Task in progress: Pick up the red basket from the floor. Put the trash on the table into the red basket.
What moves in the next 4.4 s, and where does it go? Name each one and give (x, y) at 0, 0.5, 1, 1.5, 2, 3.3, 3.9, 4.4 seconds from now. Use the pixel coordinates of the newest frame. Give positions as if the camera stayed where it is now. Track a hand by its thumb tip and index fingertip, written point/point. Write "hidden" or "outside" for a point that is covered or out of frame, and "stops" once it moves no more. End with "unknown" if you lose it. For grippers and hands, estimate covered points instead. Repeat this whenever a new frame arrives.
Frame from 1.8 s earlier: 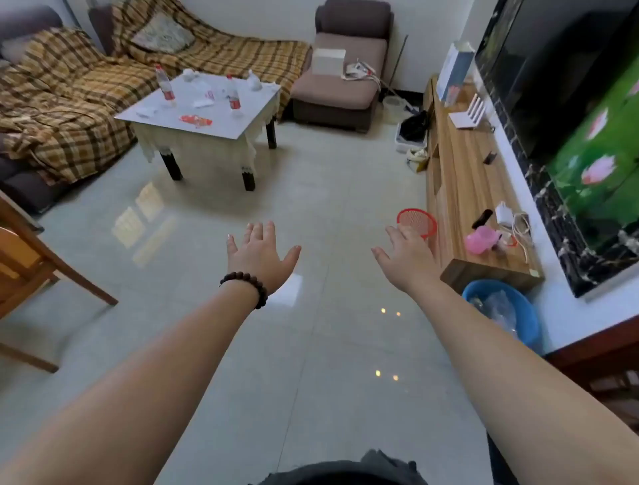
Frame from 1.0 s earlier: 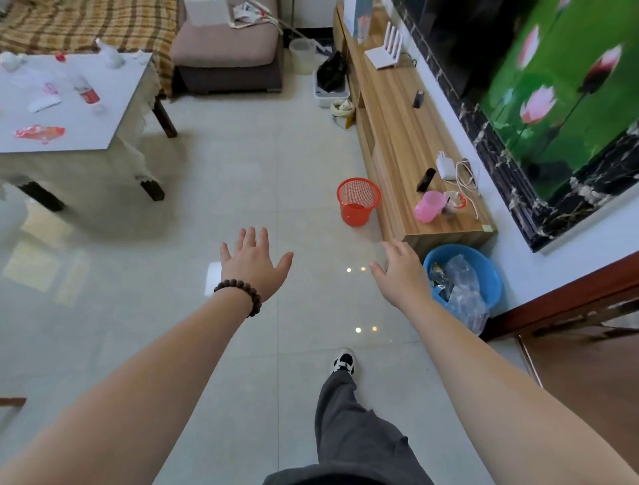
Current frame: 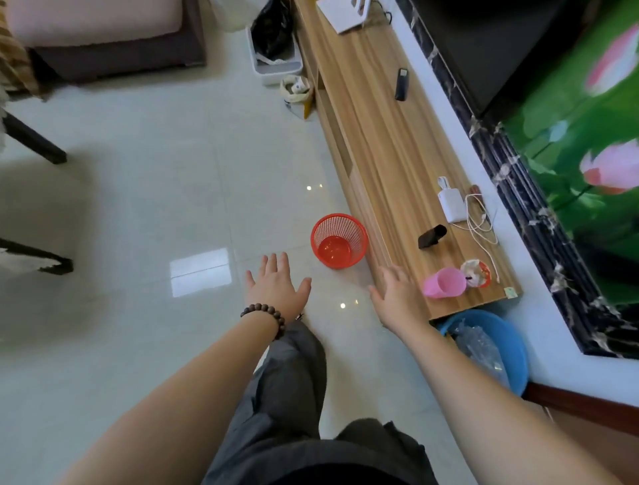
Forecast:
red plastic basket: (338, 241) (338, 241) (338, 241) (338, 238) (334, 186) (70, 294) outside outside
left hand: (306, 275)/(282, 250) (308, 221)/(295, 204) (324, 236)/(316, 224) (318, 234)/(311, 227) (304, 178)/(297, 176) (20, 376)/(12, 377) outside outside
right hand: (372, 284)/(382, 266) (364, 232)/(373, 224) (356, 252)/(366, 243) (354, 252)/(359, 245) (362, 195)/(364, 186) (108, 231)/(90, 226) outside outside

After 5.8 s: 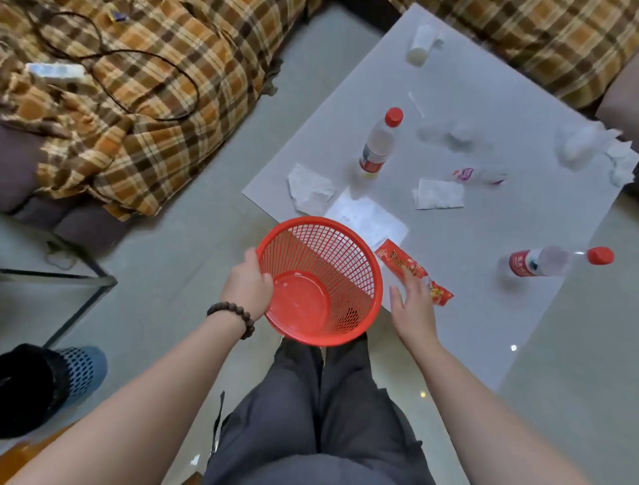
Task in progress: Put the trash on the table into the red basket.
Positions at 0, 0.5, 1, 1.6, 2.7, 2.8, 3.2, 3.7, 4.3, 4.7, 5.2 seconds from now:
red plastic basket: (318, 281) (315, 277) (325, 260) (429, 243) (451, 237) (450, 236) (439, 227) (454, 223) (348, 209) (231, 178) (222, 158)
red snack wrapper: (409, 268) (403, 267) (423, 228) (408, 210) (491, 209) stops
red-capped plastic bottle: (549, 261) (549, 261) (549, 261) (549, 261) (543, 263) (543, 261) (602, 202) (442, 214) (251, 173) stops
left hand: (260, 270)/(259, 257) (267, 267)/(266, 245) (275, 245)/(272, 229) (369, 215)/(369, 200) (412, 193)/(412, 178) (410, 195)/(409, 180) (399, 192)/(394, 180) (406, 185)/(411, 166) (293, 177)/(291, 160) (171, 156)/(169, 139) (163, 144)/(162, 128)
right hand: (393, 285)/(402, 266) (404, 276)/(400, 258) (441, 236)/(430, 231) (426, 228)/(417, 221) (572, 263)/(574, 248) (578, 261)/(582, 248) outside (498, 200)/(497, 184) (390, 179)/(410, 142) (365, 131)/(390, 110) (382, 135)/(377, 115)

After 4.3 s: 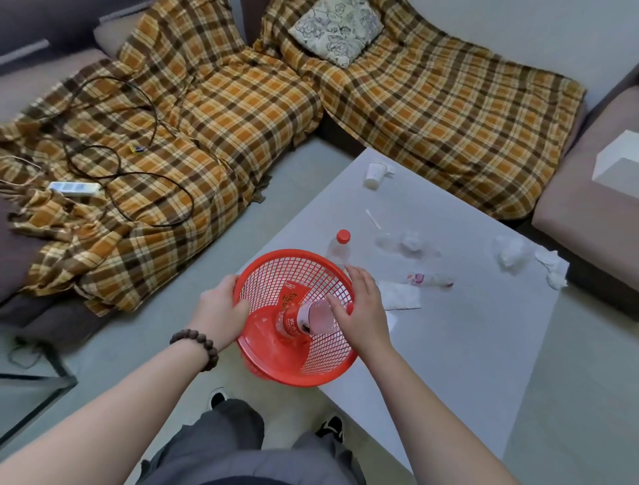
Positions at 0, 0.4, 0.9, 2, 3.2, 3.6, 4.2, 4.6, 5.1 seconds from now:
red plastic basket: (295, 318) (196, 289) (192, 271) (208, 237) (156, 284) (171, 253) (133, 225) (100, 185) (179, 150)
red-capped plastic bottle: (338, 250) (338, 250) (329, 260) (230, 266) (303, 287) stops
crumpled white tissue: (280, 286) (280, 286) (280, 286) hidden (253, 273) (169, 232) (344, 142) stops
left hand: (246, 291)/(247, 275) (146, 272)/(148, 257) (142, 261)/(145, 247) (159, 231)/(162, 230) (111, 286)/(109, 279) (121, 262)/(119, 249) (84, 231)/(86, 222) (49, 181)/(49, 171) (144, 135)/(147, 125)
right hand: (329, 292)/(346, 262) (313, 250)/(334, 234) (333, 250)/(330, 233) (242, 246)/(236, 239) (268, 274)/(266, 273) (193, 246)/(187, 236) (184, 213)/(192, 197) (155, 196)/(165, 188) (221, 173)/(231, 166)

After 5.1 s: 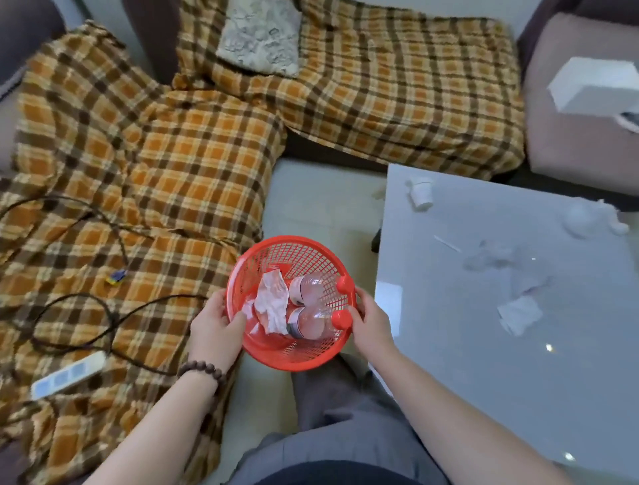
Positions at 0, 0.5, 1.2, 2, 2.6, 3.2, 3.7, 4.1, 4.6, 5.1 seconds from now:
red plastic basket: (291, 303) (346, 177) (376, 118) (392, 116) (408, 114) (389, 114) (404, 119) (439, 137) (442, 145) (443, 149)
white paper cup: (421, 193) (421, 193) (417, 190) (436, 164) (425, 153) stops
small crumpled white tissue: (412, 182) (412, 182) (412, 182) (412, 182) (412, 182) (412, 182) (446, 143) (455, 95) (529, 98) (529, 98)
small white straw: (447, 244) (447, 244) (447, 244) (447, 244) (447, 244) (447, 244) (447, 244) (447, 244) (447, 244) (457, 225)
left hand: (246, 312)/(247, 300) (314, 161)/(318, 152) (356, 97)/(358, 97) (379, 92)/(381, 92) (392, 92)/(394, 91) (374, 90)/(373, 89) (391, 94)/(391, 94) (428, 109)/(430, 109) (431, 117)/(434, 116) (432, 121)/(436, 120)
right hand: (349, 303)/(349, 284) (386, 200)/(389, 190) (411, 161)/(428, 168) (436, 139)/(446, 135) (414, 102)/(433, 99) (422, 189)/(425, 178) (446, 156)/(446, 154) (437, 126)/(450, 118) (456, 232)/(467, 228) (460, 232)/(458, 234)

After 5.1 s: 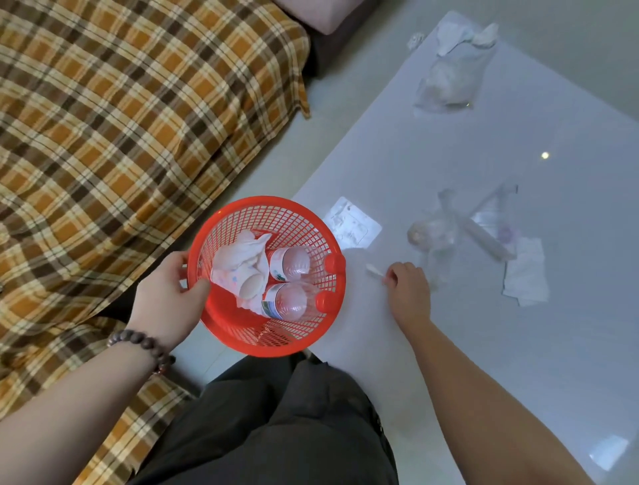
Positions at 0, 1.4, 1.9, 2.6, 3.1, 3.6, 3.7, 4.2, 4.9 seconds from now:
red plastic basket: (267, 276) (298, 252) (302, 248) (323, 254) (309, 261) (311, 254) (311, 250) (369, 255) (338, 267)
small white straw: (376, 272) (296, 298) (296, 298) hidden hidden hidden hidden hidden hidden
crumpled clear plastic bag: (433, 236) (421, 245) (377, 222) (306, 294) stops
clear wrapper with purple print: (493, 224) (493, 224) (493, 224) (493, 224) (484, 218) (425, 214) (432, 204) (333, 251) (271, 251)
left hand: (205, 273)/(205, 260) (237, 240)/(230, 228) (240, 243)/(238, 229) (259, 245)/(256, 228) (245, 253)/(244, 238) (248, 246)/(246, 231) (248, 243)/(246, 231) (297, 245)/(298, 227) (282, 261)/(279, 243)
right hand: (390, 277)/(390, 280) (424, 266)/(417, 251) (396, 252)/(383, 231) (427, 245)/(462, 211) (491, 257)/(492, 226) (465, 250)/(465, 226) (474, 254)/(482, 226) (360, 295)/(363, 260) (493, 283)/(512, 260)

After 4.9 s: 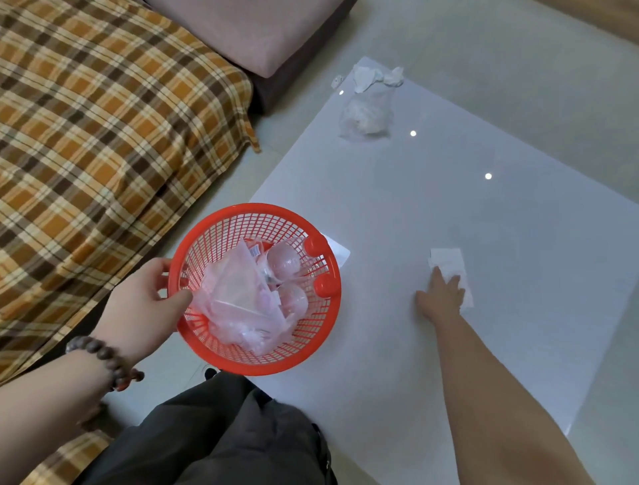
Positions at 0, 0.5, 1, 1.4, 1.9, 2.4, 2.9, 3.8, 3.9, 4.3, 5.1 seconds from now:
red plastic basket: (254, 289) (246, 282) (151, 272) outside outside (9, 77) (205, 11) outside outside outside outside
flat folded white napkin: (451, 272) (379, 248) (126, 249) (300, 163) (300, 163) (300, 163) (300, 163) (300, 163) (300, 163) (300, 163) hidden
clear bag with white scraps: (366, 116) (366, 116) (366, 116) (366, 116) (366, 116) (366, 116) (366, 116) (361, 111) (359, 103) outside outside
left hand: (192, 287)/(190, 270) (181, 288)/(178, 268) (80, 286)/(70, 273) outside outside outside outside outside outside outside outside
right hand: (422, 294)/(438, 270) (377, 281)/(381, 256) (106, 295)/(125, 253) outside outside (89, 106)/(101, 66) (254, 61)/(281, 37) (356, 115)/(369, 103) (363, 108)/(370, 101) outside (369, 3)/(390, 1)

